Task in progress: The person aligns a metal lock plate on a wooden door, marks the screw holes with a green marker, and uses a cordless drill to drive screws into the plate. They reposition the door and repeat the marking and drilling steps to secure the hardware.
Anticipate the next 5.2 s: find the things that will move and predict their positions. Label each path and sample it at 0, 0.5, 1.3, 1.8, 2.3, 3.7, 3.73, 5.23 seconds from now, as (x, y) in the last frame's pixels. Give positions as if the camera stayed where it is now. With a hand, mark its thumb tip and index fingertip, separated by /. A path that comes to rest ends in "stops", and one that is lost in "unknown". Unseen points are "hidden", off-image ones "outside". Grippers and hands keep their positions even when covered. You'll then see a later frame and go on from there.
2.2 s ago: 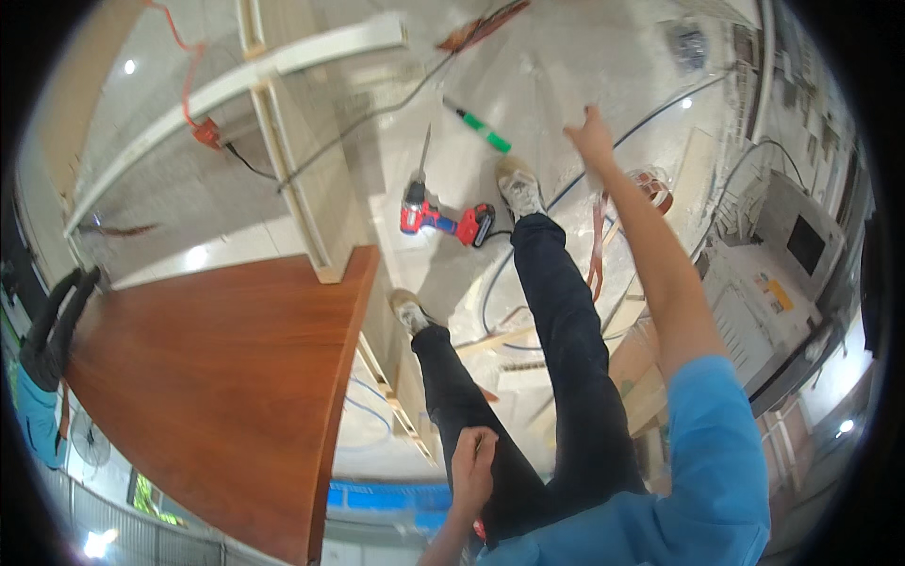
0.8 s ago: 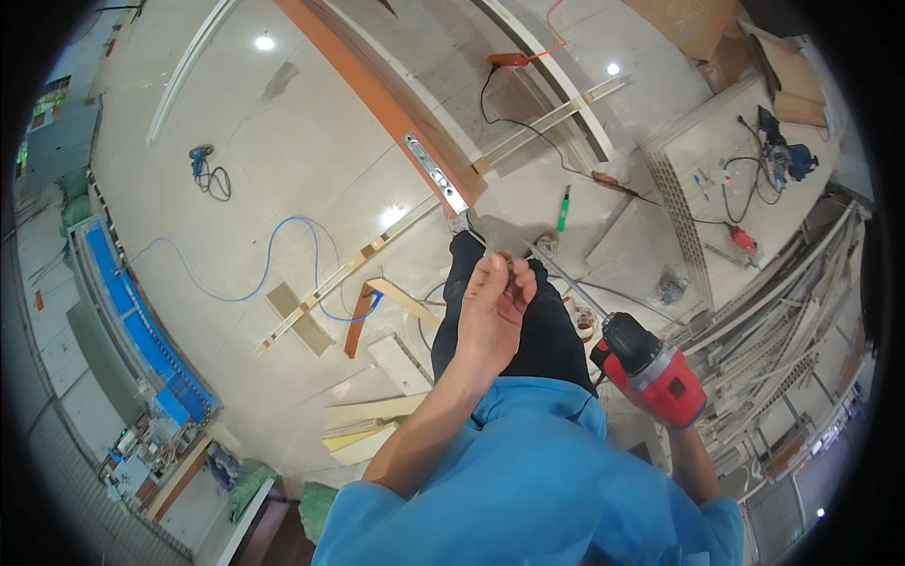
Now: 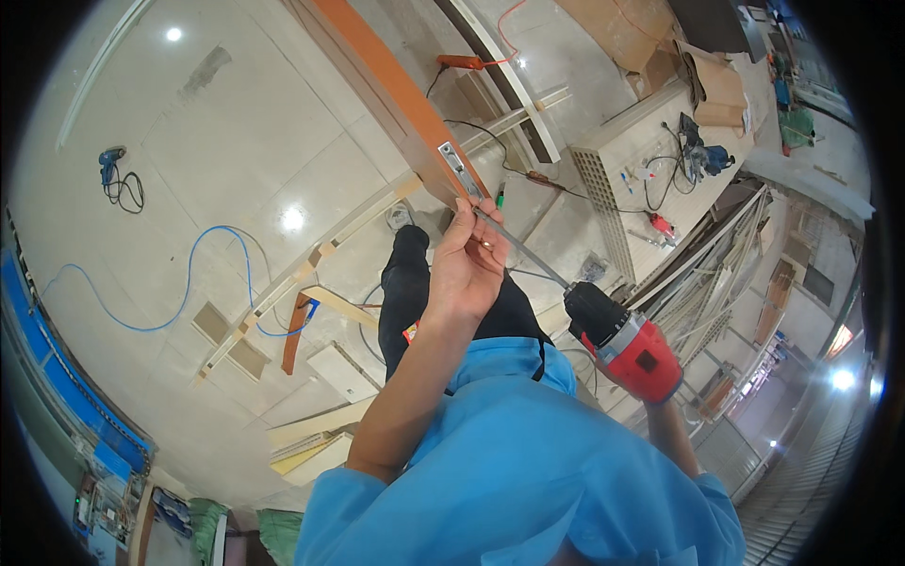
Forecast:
red and blue cordless drill: (628, 350) (638, 324) (639, 329) (629, 302) stops
long brass screw: (474, 208) (485, 191) (490, 212) stops
left hand: (457, 201)/(475, 202) (479, 191)/(495, 191) (496, 219)/(510, 219) (493, 214)/(504, 210) (498, 220)/(533, 218) (546, 286)/(604, 263) (545, 285)/(603, 262) (549, 277)/(603, 256)
right hand: (596, 356)/(602, 340) (619, 341)/(619, 313) (625, 364)/(623, 319) (620, 342)/(623, 304) (623, 350)/(612, 277) (617, 353)/(616, 289) (617, 352)/(616, 292) (615, 351)/(617, 309)

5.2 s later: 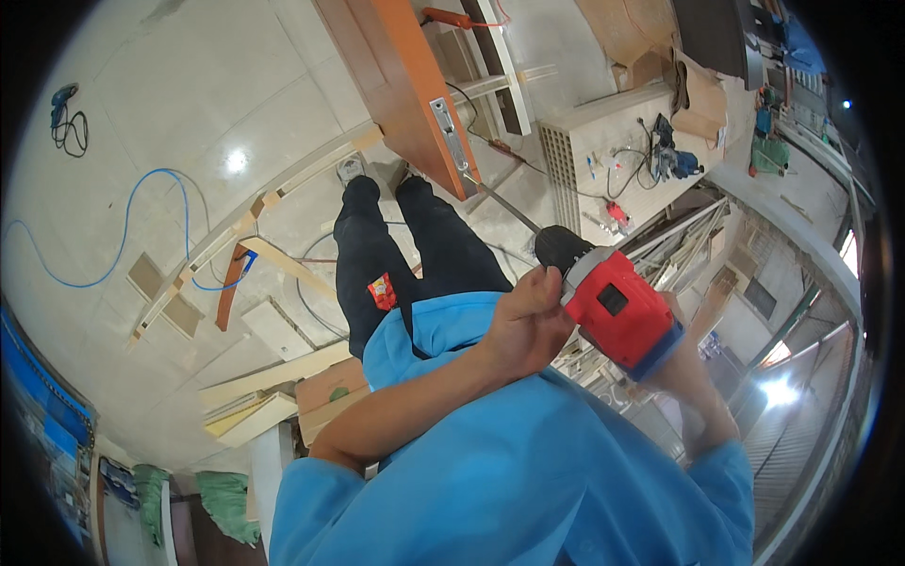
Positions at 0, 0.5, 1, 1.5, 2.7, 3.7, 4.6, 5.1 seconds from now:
red and blue cordless drill: (618, 307) (617, 311) (617, 309) (612, 304) (598, 303) (595, 298) stops
left hand: (539, 268)/(592, 252) (540, 268)/(591, 253) (535, 267)/(592, 254) (529, 263)/(591, 251) (518, 263)/(585, 246) (516, 260)/(581, 239) stops
right hand: (594, 351)/(600, 308) (602, 350)/(602, 286) (598, 349)/(601, 284) (599, 345)/(597, 283) (596, 336)/(588, 255) (597, 328)/(596, 266) (592, 327)/(593, 269) (593, 322)/(580, 245)

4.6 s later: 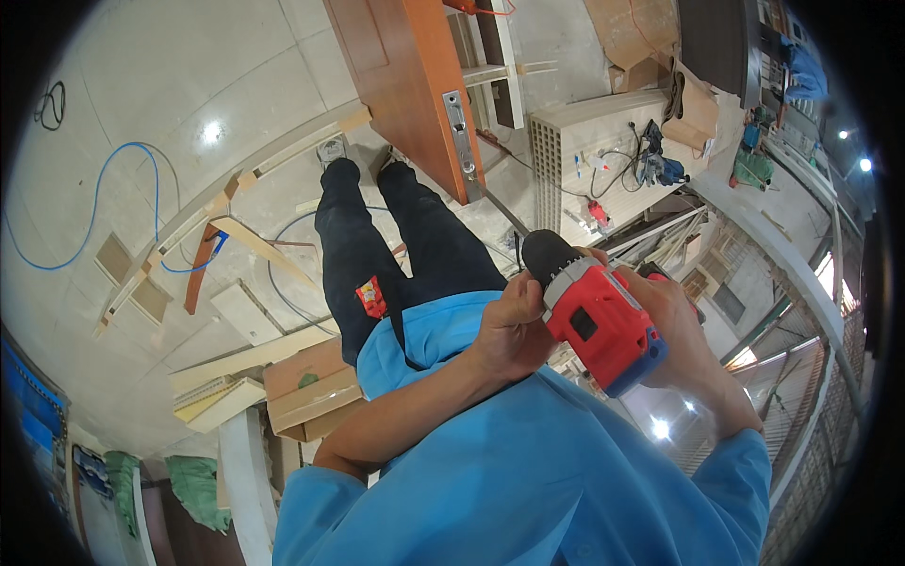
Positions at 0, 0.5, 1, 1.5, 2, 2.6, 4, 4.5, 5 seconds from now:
red and blue cordless drill: (598, 320) (598, 318) (596, 317) (592, 315) (592, 308) (705, 313) (623, 265) (630, 258) (615, 266)
left hand: (529, 285)/(586, 254) (527, 281)/(588, 255) (527, 284)/(586, 253) (523, 280)/(579, 248) (517, 270)/(578, 241) (466, 258)/(468, 250) (514, 223)/(537, 212) (455, 174)/(441, 176) (435, 173)/(425, 173)
right hand: (595, 350)/(602, 291) (597, 345)/(591, 266) (597, 340)/(589, 262) (594, 343)/(587, 251) (598, 331)/(600, 276) (665, 325)/(681, 299) (602, 290)/(601, 264) (607, 282)/(608, 252) (595, 293)/(594, 263)

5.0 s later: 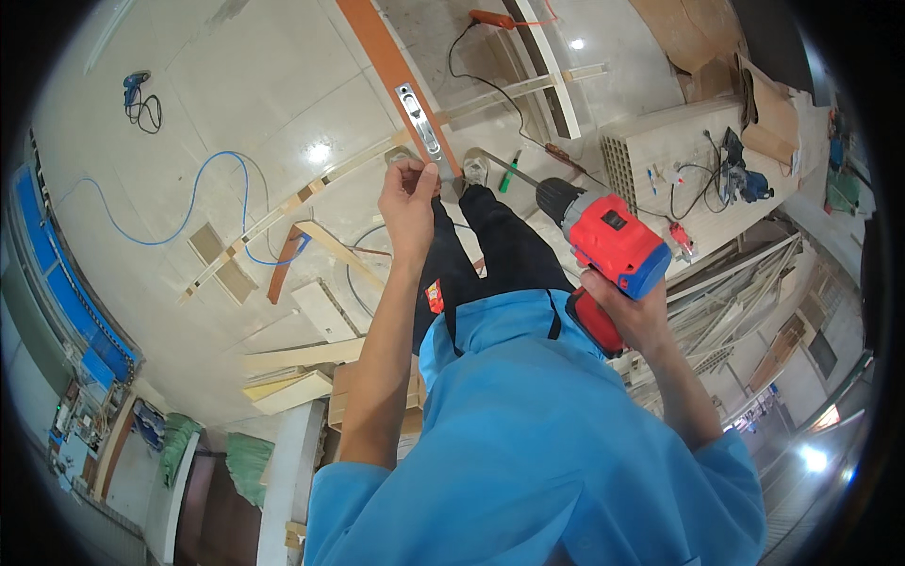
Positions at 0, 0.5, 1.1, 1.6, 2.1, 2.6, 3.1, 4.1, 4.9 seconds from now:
red and blue cordless drill: (611, 248) (609, 237) (595, 248) (581, 246) (573, 243) (545, 249) (463, 233) (560, 225) (553, 224)
left hand: (431, 165)/(426, 167) (504, 200)/(547, 190) (502, 197)/(544, 187) (490, 179)/(540, 179) (481, 178)/(521, 178) (466, 193)/(496, 179) (418, 171)/(468, 179) (468, 159)/(538, 162) (463, 157)/(531, 159)
right hand: (582, 280)/(585, 244) (586, 266)/(580, 239) (571, 268)/(573, 246) (558, 283)/(572, 245) (551, 278)/(564, 244) (545, 274)/(544, 221) (492, 285)/(509, 248) (549, 276)/(558, 240) (535, 272)/(547, 235)

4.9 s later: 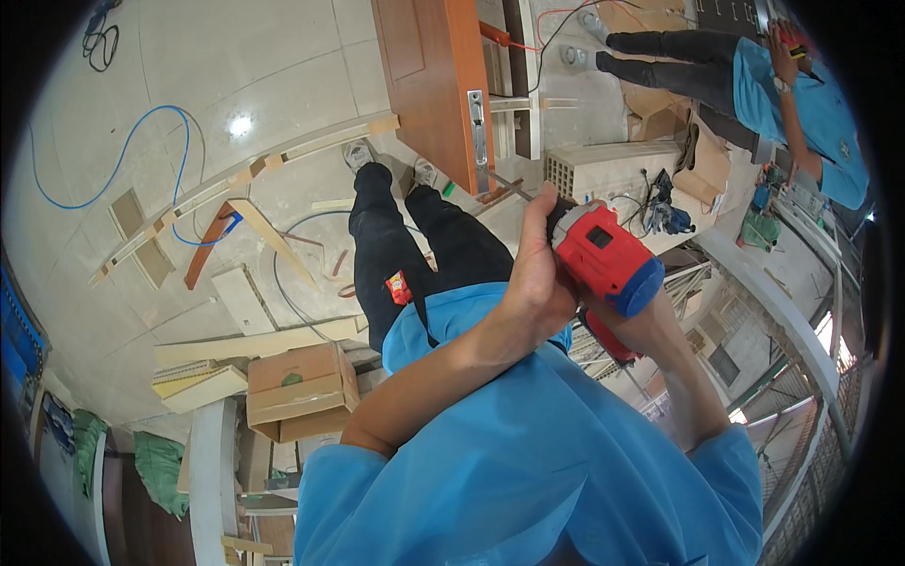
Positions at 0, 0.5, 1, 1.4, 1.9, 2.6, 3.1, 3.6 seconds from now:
left hand: (546, 186)/(591, 201) (535, 185)/(578, 206) (546, 188)/(586, 211) (546, 190)/(587, 214) (535, 193)/(584, 213) (532, 182)/(571, 203) stops
right hand: (579, 292)/(585, 263) (577, 297)/(588, 275) (581, 301)/(589, 275) (581, 303)/(589, 282) (582, 302)/(586, 278) (594, 292)/(595, 269) (590, 295)/(594, 273) (593, 292)/(595, 254)

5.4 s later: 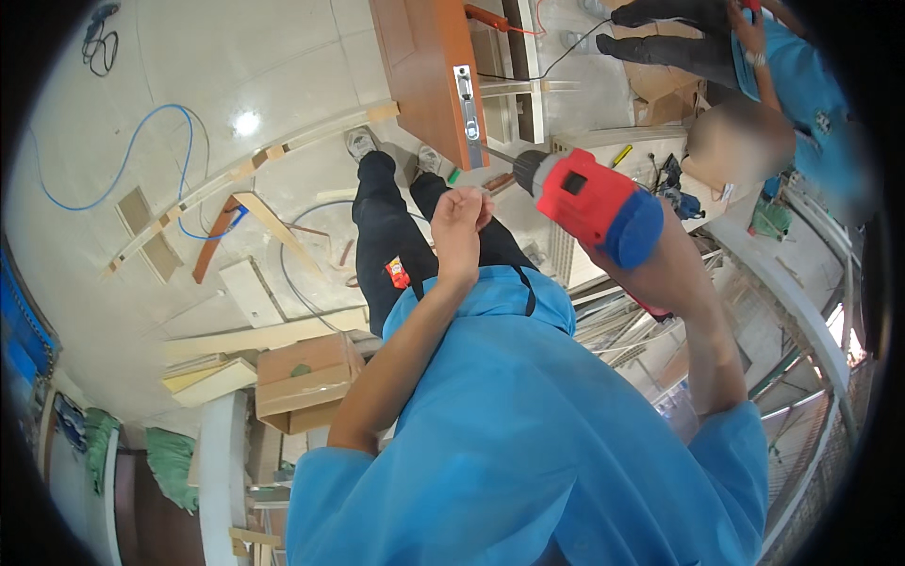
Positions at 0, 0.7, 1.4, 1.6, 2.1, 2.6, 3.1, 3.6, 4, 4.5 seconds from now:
red and blue cordless drill: (594, 208) (650, 221) (580, 231) (575, 227) (557, 229) (496, 306) (536, 276) (602, 227) (597, 220) (595, 220)
left hand: (474, 185)/(479, 191) (451, 154)/(446, 171) (450, 149)/(428, 165) (450, 148)/(428, 163) (448, 150)/(422, 161) (443, 233)/(426, 224) (564, 195)/(558, 186) (609, 174)/(610, 169) (604, 172)/(608, 165) (606, 166)/(609, 158)
right hand: (589, 244)/(592, 209) (627, 244)/(630, 221) (576, 251)/(579, 238) (573, 248)/(575, 233) (551, 249)/(554, 233) (494, 311)/(497, 307) (542, 270)/(545, 271) (601, 222)/(607, 228) (597, 213)/(605, 219) (574, 189)/(581, 184)

